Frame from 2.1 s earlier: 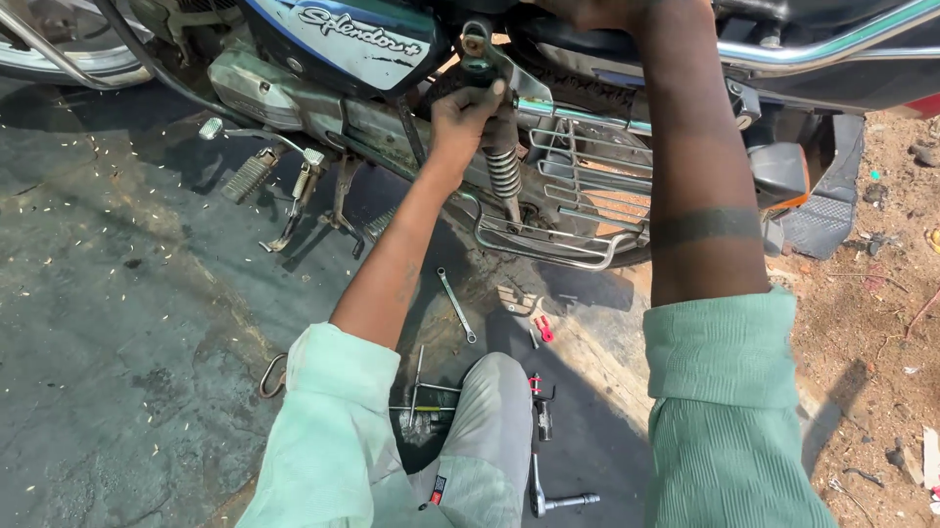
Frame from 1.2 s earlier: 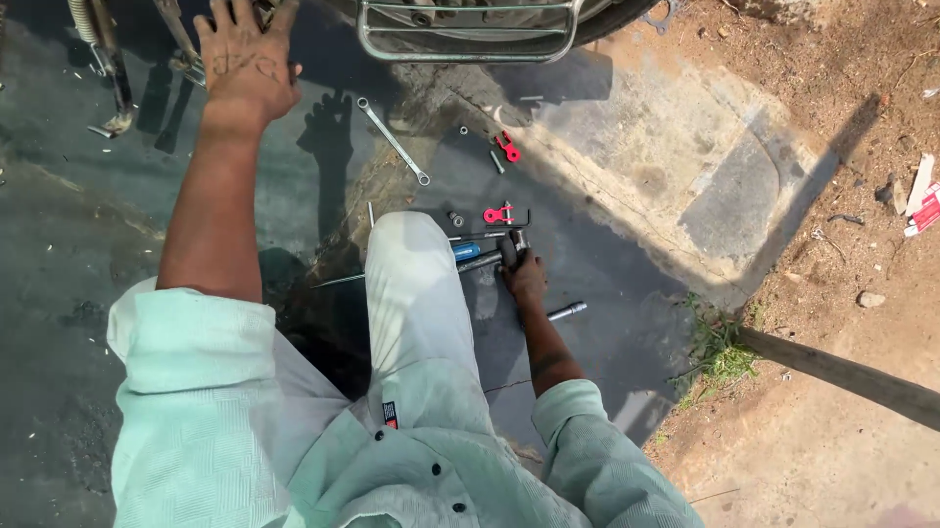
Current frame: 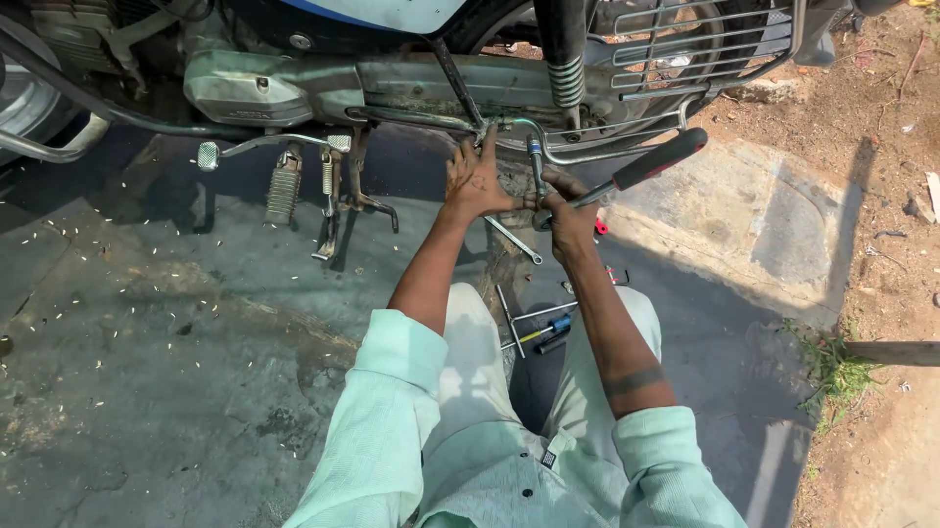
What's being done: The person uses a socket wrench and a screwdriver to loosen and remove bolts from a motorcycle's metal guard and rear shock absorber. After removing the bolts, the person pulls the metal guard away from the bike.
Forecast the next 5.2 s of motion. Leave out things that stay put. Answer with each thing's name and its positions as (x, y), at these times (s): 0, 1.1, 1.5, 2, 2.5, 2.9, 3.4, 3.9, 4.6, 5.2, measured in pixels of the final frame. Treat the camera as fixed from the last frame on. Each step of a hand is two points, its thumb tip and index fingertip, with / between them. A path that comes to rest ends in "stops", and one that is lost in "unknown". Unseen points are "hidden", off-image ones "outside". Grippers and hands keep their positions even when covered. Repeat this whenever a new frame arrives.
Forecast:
ratchet socket wrench with black and red grip: (609, 186) (579, 204) (579, 198) (571, 197) (566, 203) (558, 193) (572, 213) (532, 171) (553, 183) (528, 173)
left hand: (530, 208)/(489, 123) (516, 230)/(520, 185) (527, 220)/(532, 190) (522, 230)/(522, 207) (534, 228)/(538, 209) (538, 211)/(538, 193) (526, 232)/(528, 221) (541, 208)/(530, 198) (392, 363)/(380, 342) (384, 389)/(376, 353)
right hand: (545, 195)/(546, 176) (541, 183)/(530, 193) (644, 161)/(614, 182) (640, 167)/(625, 183) (621, 173)/(621, 177) (607, 145)/(613, 173) (637, 179)/(635, 200) (519, 143)/(542, 177) (633, 115)/(624, 157) (576, 100)/(581, 146)

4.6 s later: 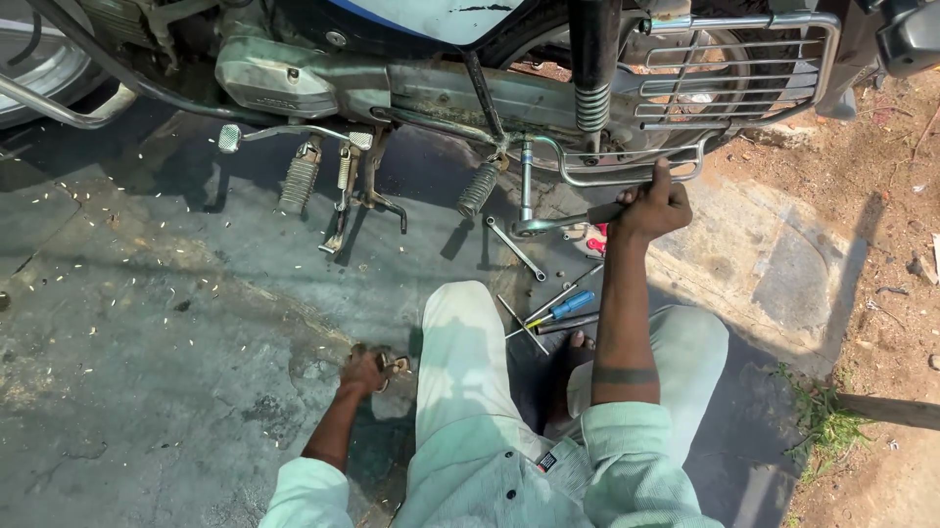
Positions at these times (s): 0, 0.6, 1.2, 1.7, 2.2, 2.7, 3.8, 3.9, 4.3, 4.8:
ratchet socket wrench with black and red grip: (580, 219) (558, 209) (526, 207) (565, 213) (596, 218) hidden (538, 212) (563, 234) (564, 231) (551, 225)
rusty metal loop handle with bracket: (388, 365) (378, 362) (376, 365) (268, 445) (234, 444) stops
left hand: (397, 369)/(387, 347) (386, 394)/(382, 357) (388, 379)/(389, 362) (303, 413)/(286, 433) (528, 231)/(536, 179) (537, 223)/(528, 208) (522, 226)/(512, 214) (530, 238)/(513, 220) (531, 249)/(517, 232) (524, 244)/(508, 225)
right hand: (667, 159)/(653, 199) (612, 140)/(613, 185) (570, 146)/(575, 188) (473, 141)/(499, 174) (674, 170)/(665, 197) (459, 171)/(490, 188) (572, 161)/(576, 164) (633, 207)/(627, 209) (644, 202)/(630, 211) (612, 185)/(603, 198)

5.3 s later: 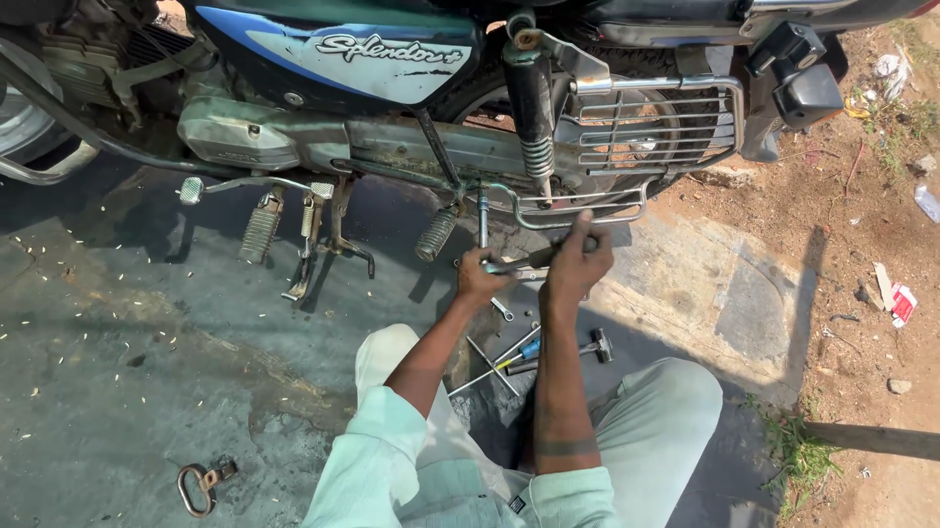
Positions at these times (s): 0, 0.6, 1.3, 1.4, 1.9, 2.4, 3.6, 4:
ratchet socket wrench with black and red grip: (529, 261) (532, 309) (515, 290) stops
chrome metal grille guard: (643, 135) (643, 135) (686, 94) (673, 91) (658, 115) (678, 101) (679, 83) (688, 96)
black shock absorber with coil spring: (532, 117) (532, 117) (547, 72) (540, 71) (529, 93) (536, 81) (534, 81) (536, 90)
left hand: (514, 268)/(501, 256) (505, 328)/(490, 306) (552, 74)/(512, 50) (543, 62)/(520, 34) (537, 59)/(521, 44) (546, 48)/(535, 44) (531, 68)/(527, 68) (532, 67)/(524, 68)
right hand: (587, 211)/(568, 233) (589, 281)/(584, 283) (557, 37)/(596, 6) (548, 43)/(586, 23) (539, 53)/(560, 42) (555, 14)/outside (532, 30)/(561, 16) (529, 34)/(565, 21)

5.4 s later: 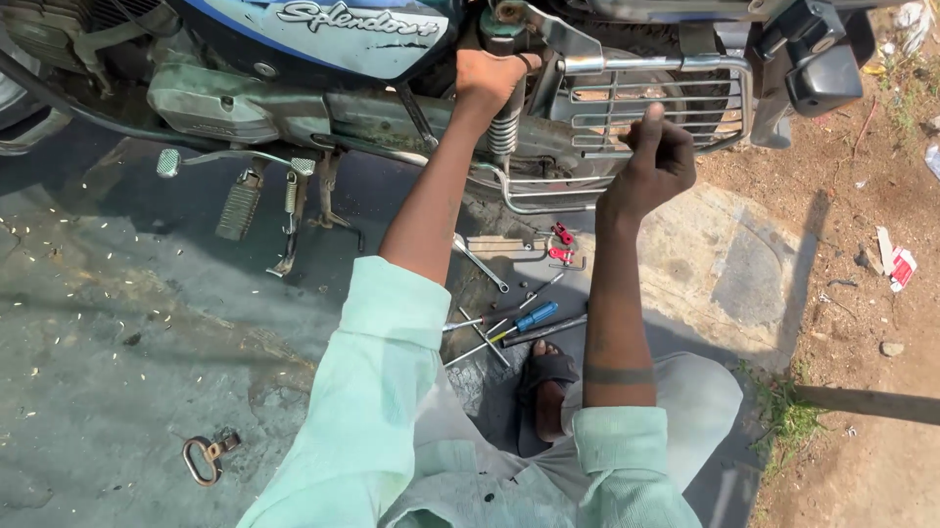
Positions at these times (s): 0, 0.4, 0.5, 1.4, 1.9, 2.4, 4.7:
long screwdriver with blue handle and yellow band: hidden (493, 347) (502, 345) (521, 305) (793, 224) (899, 30) outside
black shock absorber with coil spring: (507, 95) (507, 91) (507, 89) (508, 78) (500, 81) (490, 74) (489, 64)
right hand: (649, 121)/(637, 136) (489, 335)/(502, 337) (478, 343)/(495, 349) (524, 307)/(505, 312) outside/(921, 173) outside outside

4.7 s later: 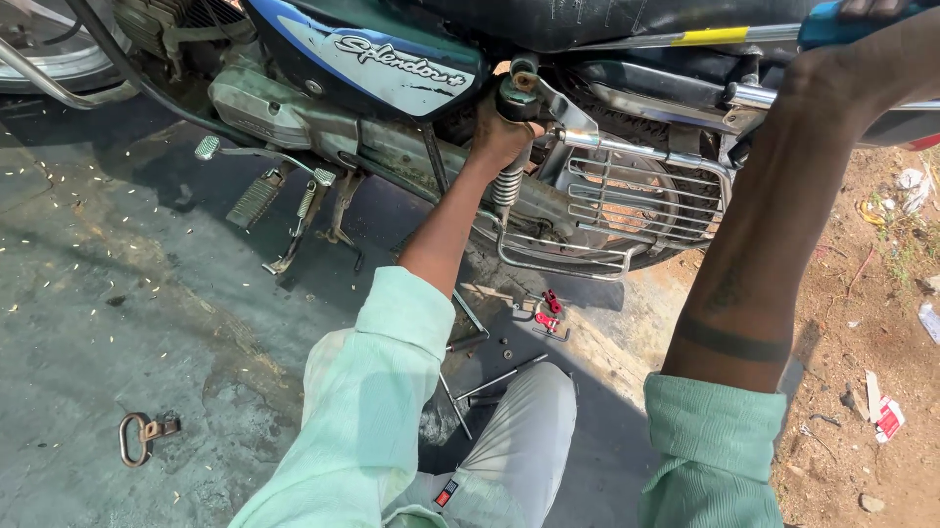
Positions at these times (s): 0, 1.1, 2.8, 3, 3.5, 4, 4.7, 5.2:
ratchet socket wrench with black and red grip: (461, 343) (461, 343) (461, 343) (439, 374) (604, 338) (624, 236) (645, 196) (657, 192)
long screwdriver with blue handle and yellow band: (715, 35) hidden (484, 354) stops
black shock absorber with coil spring: (513, 154) (504, 150) hidden (512, 171) (523, 150) (519, 160) (526, 164) (590, 112)
left hand: (542, 127)/(528, 86) (534, 107)/(529, 103) unknown

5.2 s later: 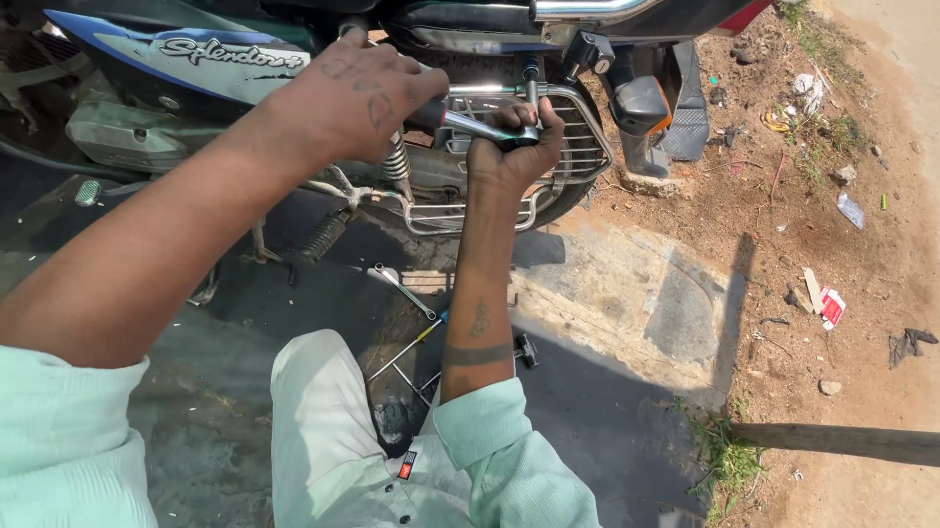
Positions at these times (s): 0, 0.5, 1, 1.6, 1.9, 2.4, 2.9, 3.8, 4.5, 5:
ratchet socket wrench with black and red grip: (458, 122) (453, 135) (455, 145) (514, 184) (454, 145) (430, 159) (500, 192) (450, 139) (471, 198) (463, 195)
left hand: (381, 121)/(435, 71) (420, 156)/(404, 120) (414, 157)/(408, 139) (506, 206)/(499, 199) (417, 156)/(408, 131) (394, 174)/(379, 160) (515, 212)/(505, 209) (405, 165)/(387, 128) (449, 214)/(452, 192) (440, 210)/(442, 198)
right hand: (550, 101)/(544, 113) (545, 115)/(556, 104) (541, 120)/(554, 107) (513, 126)/(525, 91) (528, 115)/(538, 98) (505, 114)/(520, 109) (480, 138)/(487, 122) (551, 119)/(538, 114) (502, 123)/(517, 132) (490, 139)/(502, 125)

